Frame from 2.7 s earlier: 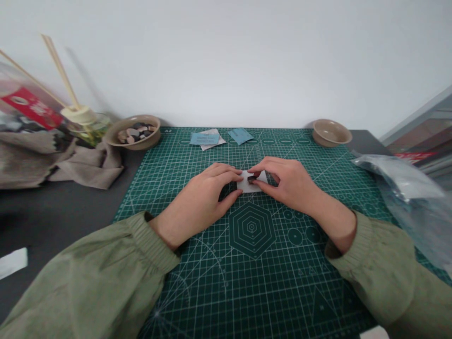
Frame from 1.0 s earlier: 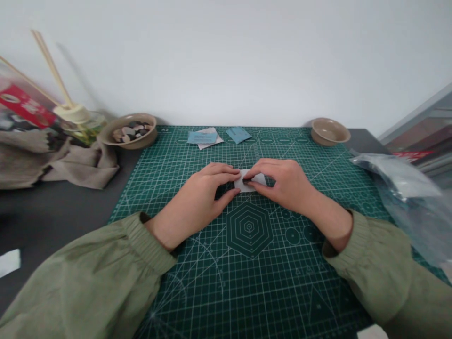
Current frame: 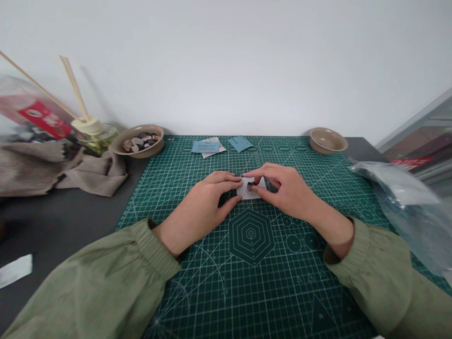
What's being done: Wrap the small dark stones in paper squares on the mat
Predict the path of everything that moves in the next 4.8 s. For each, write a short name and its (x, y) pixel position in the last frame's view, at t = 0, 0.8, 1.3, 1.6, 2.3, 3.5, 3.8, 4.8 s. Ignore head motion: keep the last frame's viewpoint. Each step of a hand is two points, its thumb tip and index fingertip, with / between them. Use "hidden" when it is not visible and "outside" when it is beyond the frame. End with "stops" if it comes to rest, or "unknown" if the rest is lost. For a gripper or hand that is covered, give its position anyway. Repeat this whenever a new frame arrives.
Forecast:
right hand: (253, 189)/(245, 180) (256, 190)/(250, 189) (258, 190)/(252, 189) (256, 190)/(252, 188) (258, 192)/(253, 190) (258, 199)/(254, 186) (258, 200)/(253, 188) (258, 186)/(252, 180)

